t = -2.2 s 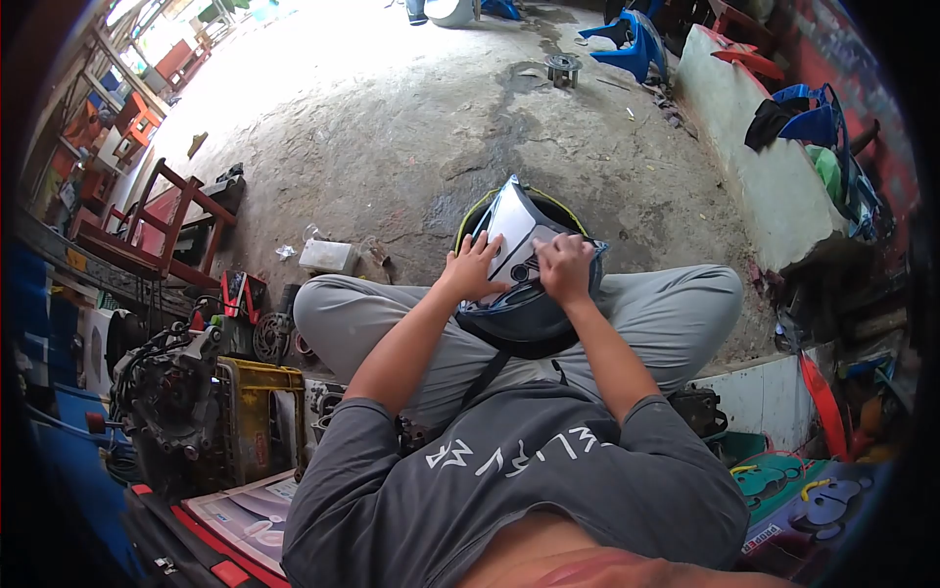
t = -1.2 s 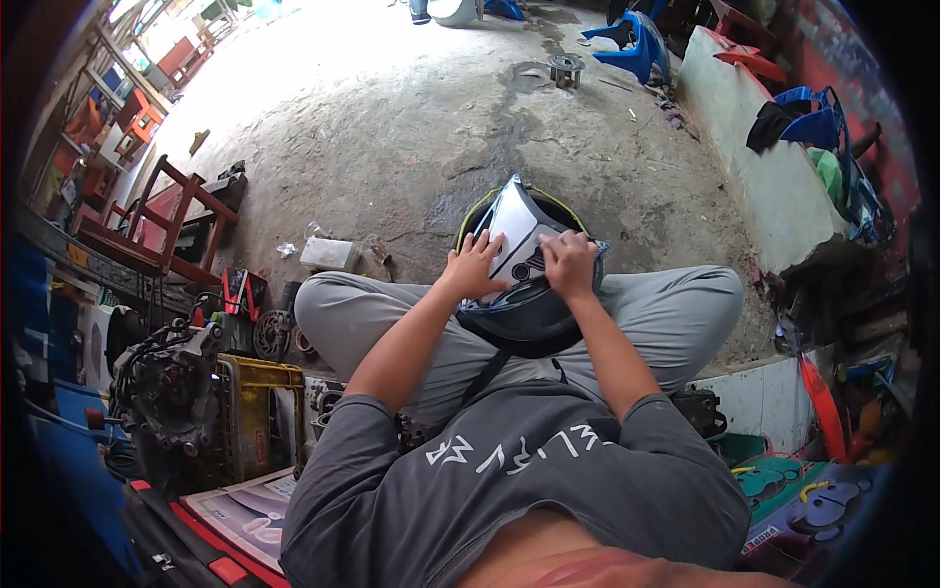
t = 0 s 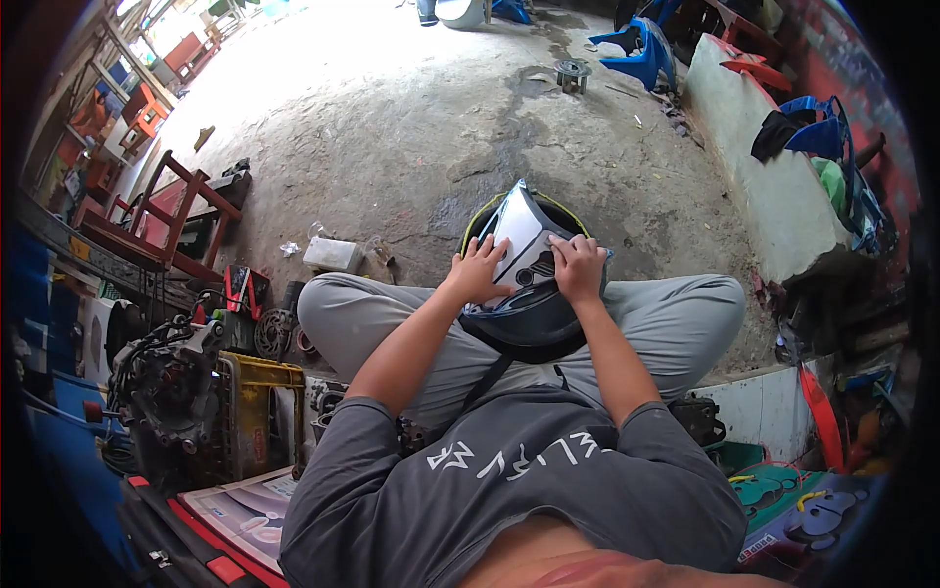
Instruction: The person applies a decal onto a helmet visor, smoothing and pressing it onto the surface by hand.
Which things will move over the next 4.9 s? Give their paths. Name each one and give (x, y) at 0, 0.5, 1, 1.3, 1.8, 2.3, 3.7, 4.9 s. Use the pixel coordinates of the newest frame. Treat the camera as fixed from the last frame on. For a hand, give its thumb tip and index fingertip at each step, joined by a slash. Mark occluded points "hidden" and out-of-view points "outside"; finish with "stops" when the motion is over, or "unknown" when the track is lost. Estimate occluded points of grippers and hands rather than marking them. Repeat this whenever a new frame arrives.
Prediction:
right hand: (551, 250)/(548, 240) (540, 264)/(537, 252) (533, 268)/(529, 257) (538, 267)/(533, 256) (545, 259)/(542, 247) (548, 255)/(546, 244) (549, 254)/(546, 244) (552, 245)/(550, 236)

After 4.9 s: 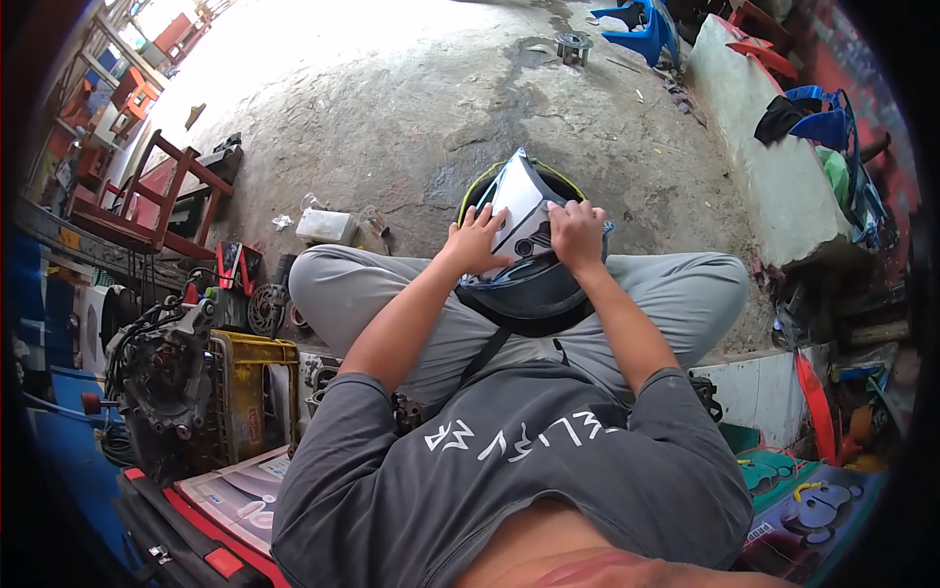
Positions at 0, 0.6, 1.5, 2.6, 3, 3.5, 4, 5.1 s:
right hand: (553, 215)/(551, 206) (549, 231)/(543, 220) (548, 226)/(544, 216) (549, 225)/(542, 214) (542, 228)/(536, 218) (537, 235)/(529, 226) (546, 223)/(542, 214) (542, 227)/(536, 218)

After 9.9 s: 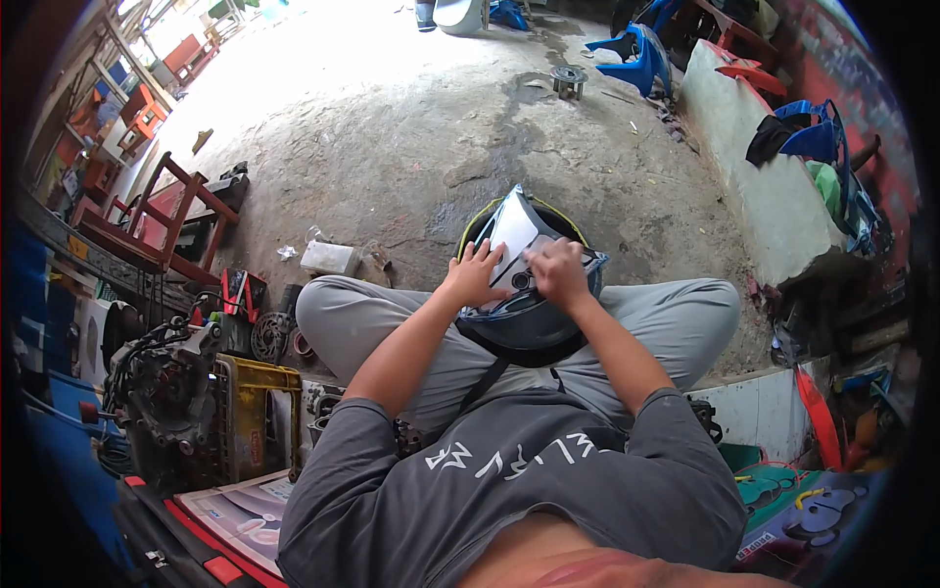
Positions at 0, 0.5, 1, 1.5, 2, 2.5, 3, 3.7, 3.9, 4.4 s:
right hand: (532, 266)/(525, 256) (530, 266)/(523, 256) (531, 266)/(524, 256) (529, 269)/(519, 258) (532, 263)/(526, 252) (514, 296)/(506, 284) (531, 279)/(521, 267) (522, 289)/(512, 277) (532, 274)/(526, 264) (521, 290)/(511, 280)

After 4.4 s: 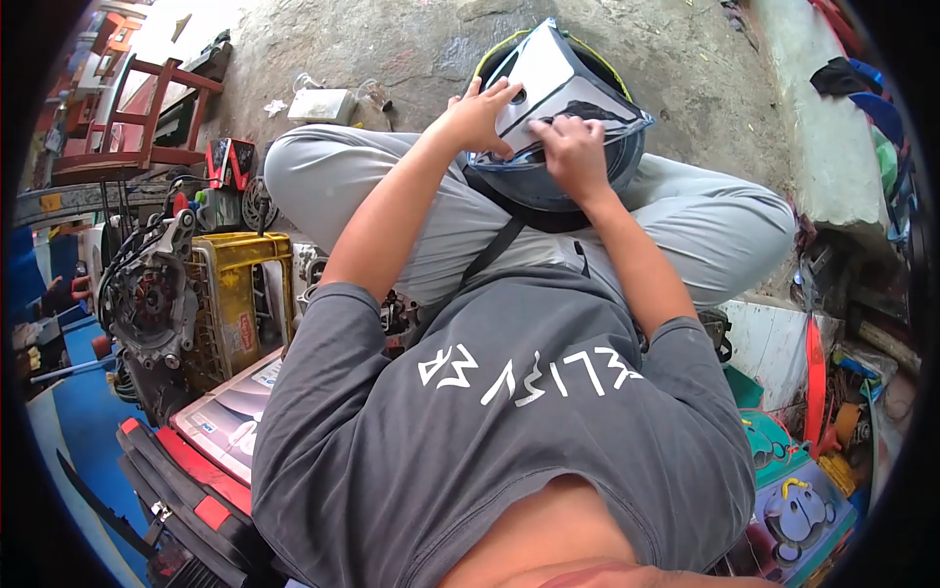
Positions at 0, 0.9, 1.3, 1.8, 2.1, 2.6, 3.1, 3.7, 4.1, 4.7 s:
left hand: (503, 157)/(520, 84) (492, 155)/(514, 80) (494, 157)/(516, 82) (496, 156)/(516, 82) (496, 154)/(516, 82) (489, 128)/(496, 62) (487, 127)/(491, 64) (490, 128)/(494, 66) (489, 129)/(496, 65) (490, 131)/(513, 92)
right hand: (547, 139)/(535, 126) (575, 119)/(565, 102) (573, 121)/(563, 106) (549, 139)/(541, 124) (566, 125)/(559, 106) (529, 155)/(521, 133) (536, 142)/(541, 112) (516, 166)/(513, 134) (516, 178)/(512, 145) (550, 128)/(554, 100)

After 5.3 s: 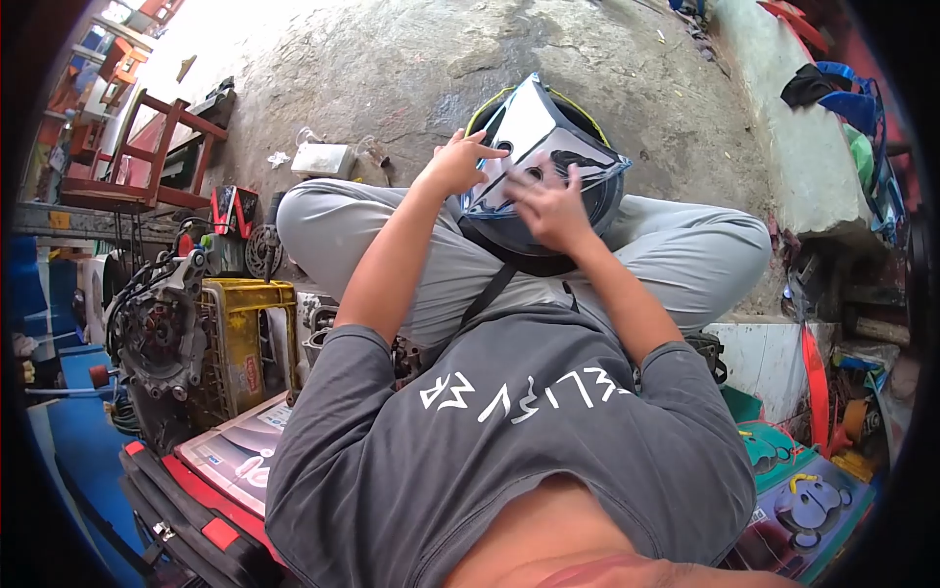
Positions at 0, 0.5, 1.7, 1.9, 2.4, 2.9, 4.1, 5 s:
left hand: (481, 185)/(508, 155) (482, 182)/(507, 155) (484, 180)/(498, 133) (482, 180)/(493, 131) (483, 182)/(490, 131) (484, 181)/(491, 129) (483, 181)/(493, 131) (484, 187)/(502, 143)
right hand: (518, 209)/(508, 189) (541, 174)/(543, 149) (530, 189)/(534, 158) (517, 206)/(516, 180) (531, 181)/(533, 159) (521, 199)/(523, 173) (531, 217)/(512, 195) (518, 219)/(518, 200)

